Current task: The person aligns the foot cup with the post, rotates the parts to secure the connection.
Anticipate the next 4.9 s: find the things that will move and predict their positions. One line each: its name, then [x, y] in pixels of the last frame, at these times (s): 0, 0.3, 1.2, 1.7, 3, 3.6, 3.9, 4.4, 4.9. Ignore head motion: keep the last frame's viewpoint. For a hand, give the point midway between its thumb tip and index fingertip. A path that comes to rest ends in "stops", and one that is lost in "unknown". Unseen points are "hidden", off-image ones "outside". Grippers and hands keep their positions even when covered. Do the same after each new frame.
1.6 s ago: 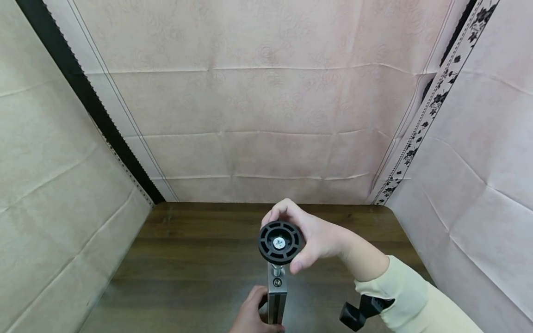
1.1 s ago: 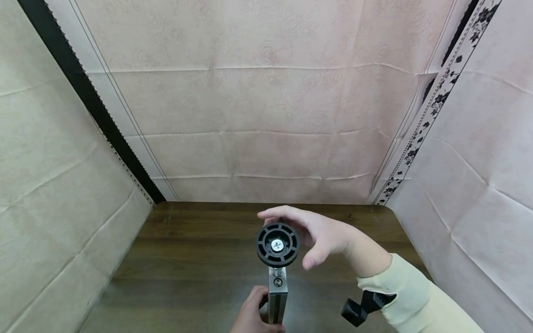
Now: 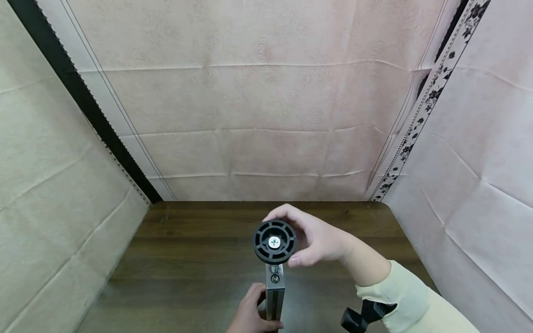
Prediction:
right hand: [273, 241] [272, 240] [274, 244] [273, 246] [282, 234] [276, 235] [272, 238] [270, 241] [271, 243]

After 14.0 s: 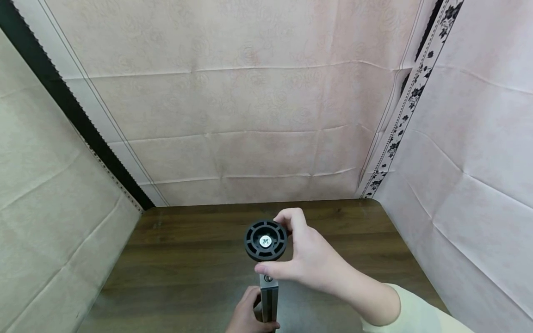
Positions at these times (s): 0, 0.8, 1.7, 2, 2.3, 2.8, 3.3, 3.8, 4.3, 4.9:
right hand: [265, 245] [269, 239] [268, 234] [263, 238] [265, 239] [267, 241] [267, 241] [265, 243] stops

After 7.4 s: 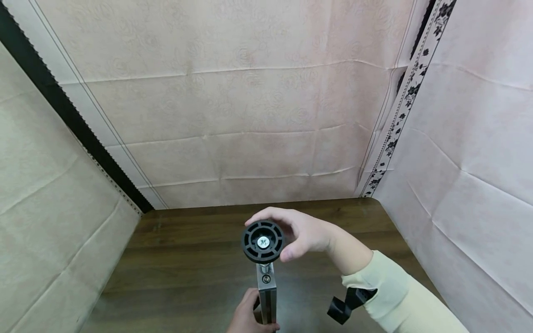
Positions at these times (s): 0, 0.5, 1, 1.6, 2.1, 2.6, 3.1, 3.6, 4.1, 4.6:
right hand: [261, 240] [261, 241] [259, 242] [259, 244] [262, 247] [259, 251] [261, 235] [259, 238] [258, 242] [258, 243]

